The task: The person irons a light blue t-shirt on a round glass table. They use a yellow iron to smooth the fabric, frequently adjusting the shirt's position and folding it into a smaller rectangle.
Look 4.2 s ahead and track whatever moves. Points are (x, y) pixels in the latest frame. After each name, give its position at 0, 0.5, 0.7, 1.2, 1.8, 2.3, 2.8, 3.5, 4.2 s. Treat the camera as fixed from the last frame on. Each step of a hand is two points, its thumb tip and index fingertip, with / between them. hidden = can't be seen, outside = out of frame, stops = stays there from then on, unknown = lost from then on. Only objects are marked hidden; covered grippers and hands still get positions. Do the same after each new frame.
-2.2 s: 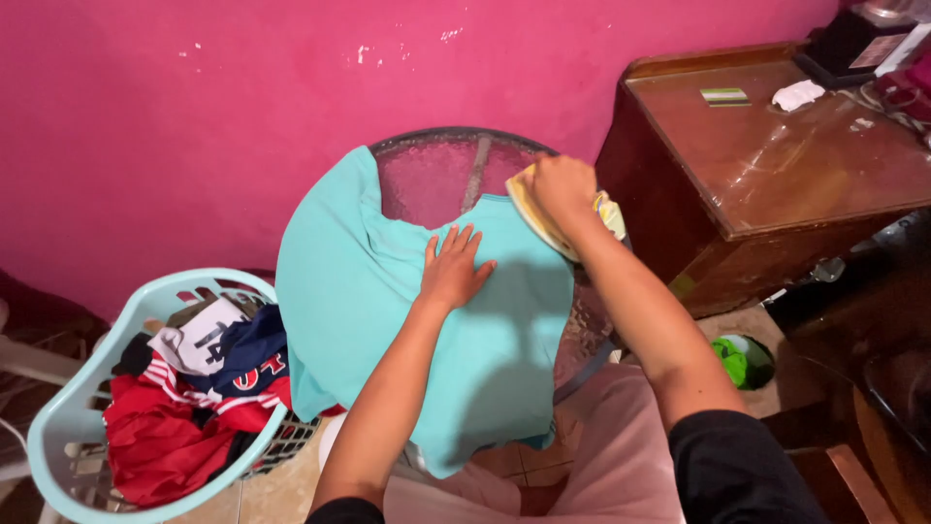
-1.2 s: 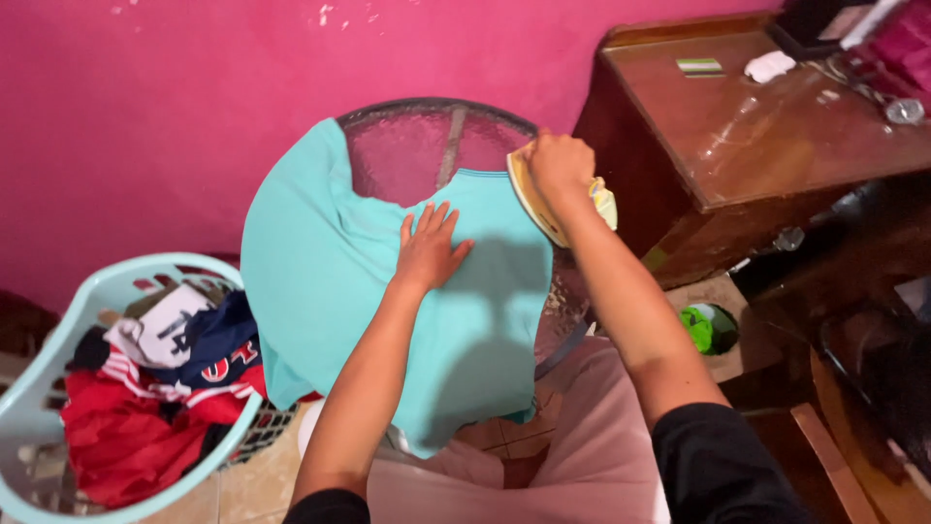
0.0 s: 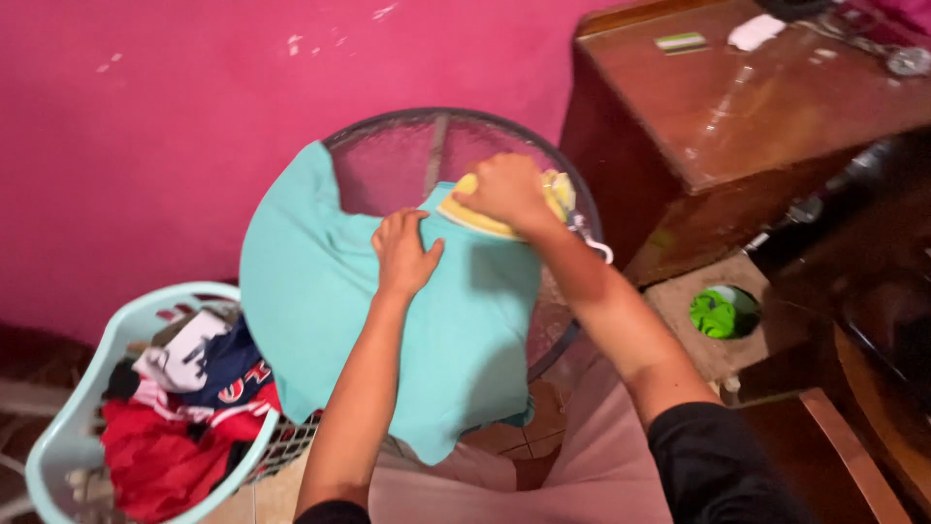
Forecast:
yellow iron: (503, 207) (507, 189) (519, 175) (602, 200) (561, 238) (529, 242) (552, 229) (648, 208) (508, 246)
left hand: (442, 243)/(427, 217) (408, 230)/(390, 216) (410, 220)/(370, 209) (524, 217)/(502, 190) (495, 221)/(500, 202) (490, 218)/(497, 200) (494, 220)/(494, 196) (537, 274)/(527, 266) (473, 214)/(490, 200)
right hand: (451, 195)/(481, 183) (461, 174)/(489, 156) (469, 146)/(501, 136) (601, 161)/(626, 143) (544, 188)/(547, 168) (564, 286)/(575, 207) (557, 242)/(583, 214) (650, 244)/(706, 210) (476, 271)/(502, 245)

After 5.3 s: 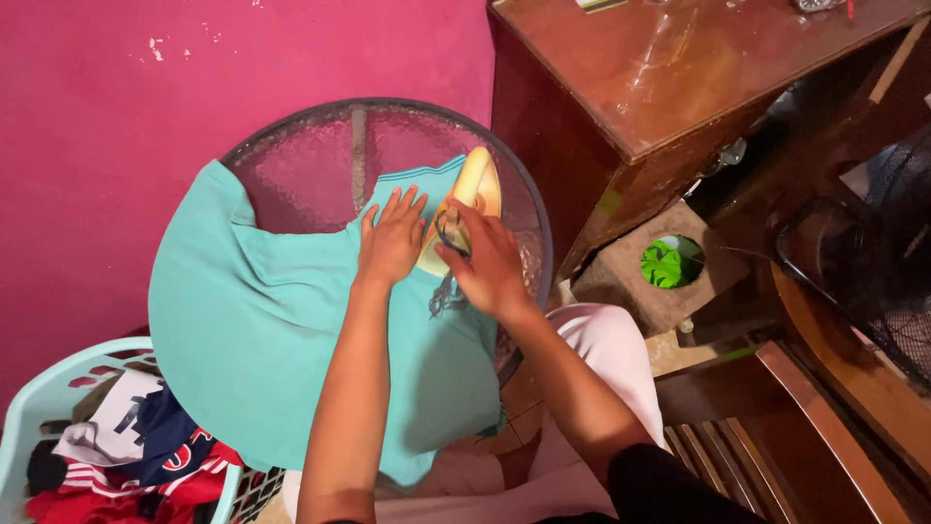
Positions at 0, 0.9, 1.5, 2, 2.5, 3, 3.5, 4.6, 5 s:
yellow iron: (465, 211) (465, 210) (441, 242) (441, 242) (452, 213) (457, 205) (432, 220) (444, 217) (451, 219)
left hand: (423, 220)/(426, 197) (399, 218)/(404, 211) (393, 234)/(405, 218) (389, 230)/(404, 219) (410, 233)/(400, 206) (388, 225)/(385, 204) (354, 238)/(337, 216) (341, 230)/(303, 219) (340, 230)/(305, 218)
right hand: (433, 250)/(450, 201) (438, 249)/(454, 201) (442, 272)/(442, 221) (432, 224)/(446, 180) (456, 189)/(450, 146) (455, 207)/(438, 163) (421, 218)/(429, 188) (403, 225)/(429, 185) (413, 222)/(435, 184)

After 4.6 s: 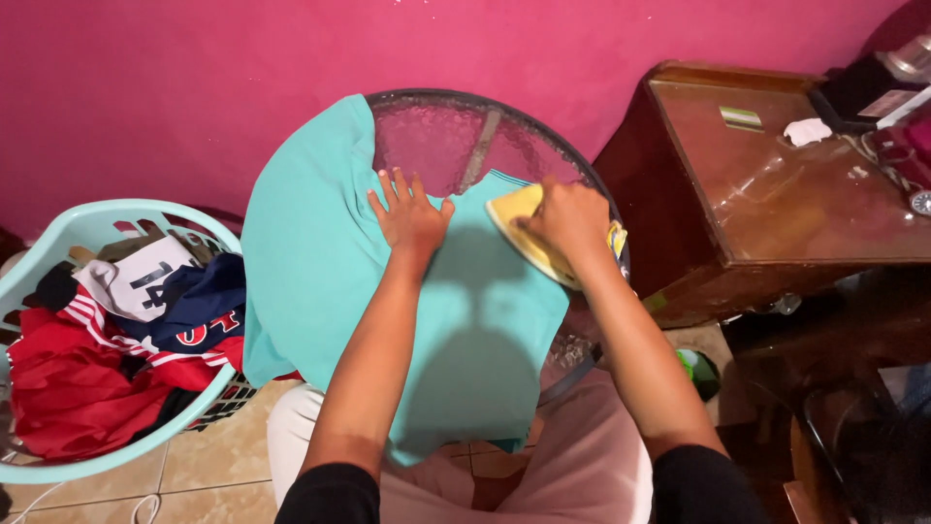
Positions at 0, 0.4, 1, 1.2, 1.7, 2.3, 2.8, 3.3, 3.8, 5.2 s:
yellow iron: (550, 233) (555, 237) (557, 224) (523, 234) (521, 222) (536, 221) (512, 223) (508, 226) (516, 227) (555, 215)
left hand: (445, 202)/(415, 178) (443, 202)/(416, 178) (443, 206)/(415, 181) (438, 213)/(415, 190) (423, 205)/(422, 203) (421, 202)/(421, 198) (423, 200)/(423, 198) (420, 202)/(419, 198) (421, 204)/(418, 199) (439, 213)/(424, 202)
right hand: (512, 222)/(548, 200) (522, 224)/(554, 201) (523, 209)/(553, 185) (488, 219)/(517, 193) (483, 210)/(516, 185) (496, 213)/(525, 184) (471, 217)/(496, 187) (471, 222)/(497, 193) (472, 225)/(505, 193) (520, 196)/(549, 180)

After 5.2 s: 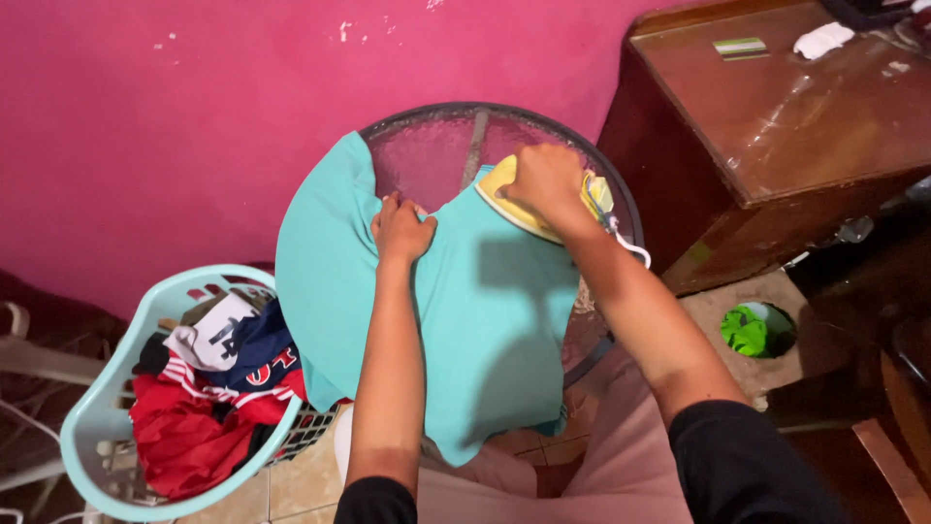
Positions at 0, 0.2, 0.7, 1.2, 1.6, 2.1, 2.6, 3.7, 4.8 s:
yellow iron: (538, 198) (531, 211) (511, 207) (517, 201) (516, 201) (516, 202) (515, 205) (508, 206) (488, 203)
left hand: (434, 222)/(420, 216) (435, 220)/(421, 215) (438, 218)/(418, 212) (436, 218)/(416, 207) (434, 216)/(414, 203) (433, 215)/(414, 204) (430, 215)/(419, 211) (430, 217)/(418, 211) (408, 207)/(393, 191)
right hand: (499, 189)/(525, 166) (487, 211)/(516, 182) (463, 210)/(499, 181) (471, 201)/(506, 177) (469, 200)/(507, 174) (466, 203)/(509, 176) (462, 205)/(505, 174) (460, 213)/(499, 184) (435, 197)/(470, 177)

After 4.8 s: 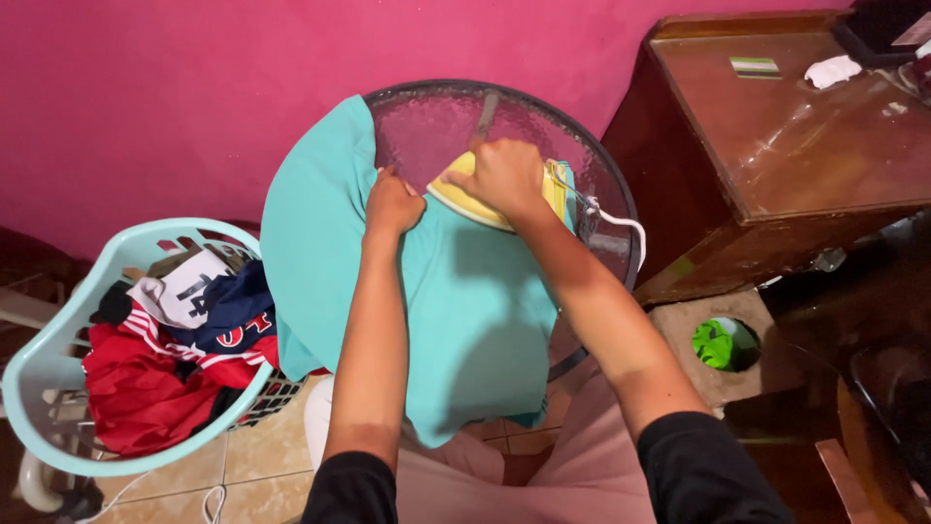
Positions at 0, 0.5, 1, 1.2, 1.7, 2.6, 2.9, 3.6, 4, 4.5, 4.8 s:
light blue t-shirt: (404, 274) (404, 274) (404, 274) (404, 274) (404, 274) (404, 274) (404, 274) (404, 274) (403, 288) (413, 267) (406, 253)
yellow iron: (495, 192) (531, 181) (544, 169) (540, 171) (560, 175) (579, 181) (823, 114) (869, 132) (860, 138) stops
left hand: (410, 186)/(396, 167) (414, 187)/(400, 170) (413, 189)/(408, 184) (414, 187)/(407, 185) (415, 189)/(411, 187) (419, 189)/(415, 191) (416, 194)/(408, 188) (421, 197)/(416, 196) (354, 181)/(317, 171) (462, 175)/(409, 146) (562, 188)/(533, 141)
right hand: (442, 179)/(479, 163) (482, 155)/(520, 146) (503, 140)/(535, 131) (494, 147)/(532, 136) (520, 141)/(553, 134) (564, 144)/(592, 136) (917, 68)/(895, 102) outside (495, 258)/(488, 220) (590, 332)/(584, 310) (573, 409)/(566, 412)

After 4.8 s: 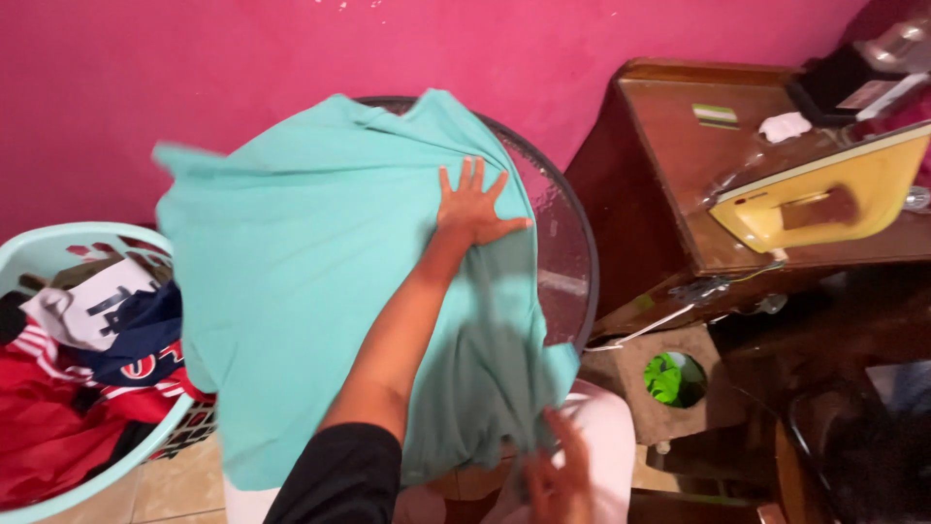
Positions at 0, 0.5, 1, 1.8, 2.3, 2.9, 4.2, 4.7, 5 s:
light blue t-shirt: (364, 284) (381, 296) (392, 297) (401, 303) (396, 300) (404, 298) (382, 290) stops
yellow iron: (822, 196) (822, 196) (822, 196) (822, 196) (822, 196) (822, 196) (616, 259) (501, 274) (517, 263)
left hand: (532, 224)/(505, 172) (477, 340)/(454, 273) (355, 370)/(331, 313) (433, 399)/(406, 345) (393, 407)/(347, 377) (361, 336)/(325, 300) (536, 447)/(545, 393) (530, 434)/(532, 418) (541, 428)/(559, 391)
right hand: (532, 463)/(525, 464) (544, 425)/(540, 414) (529, 242)/(546, 216) (501, 296)/(512, 257) (547, 247)/(556, 250) (584, 168)/(587, 166) (615, 257)/(647, 223) (457, 283)/(497, 245) (478, 261)/(515, 233)

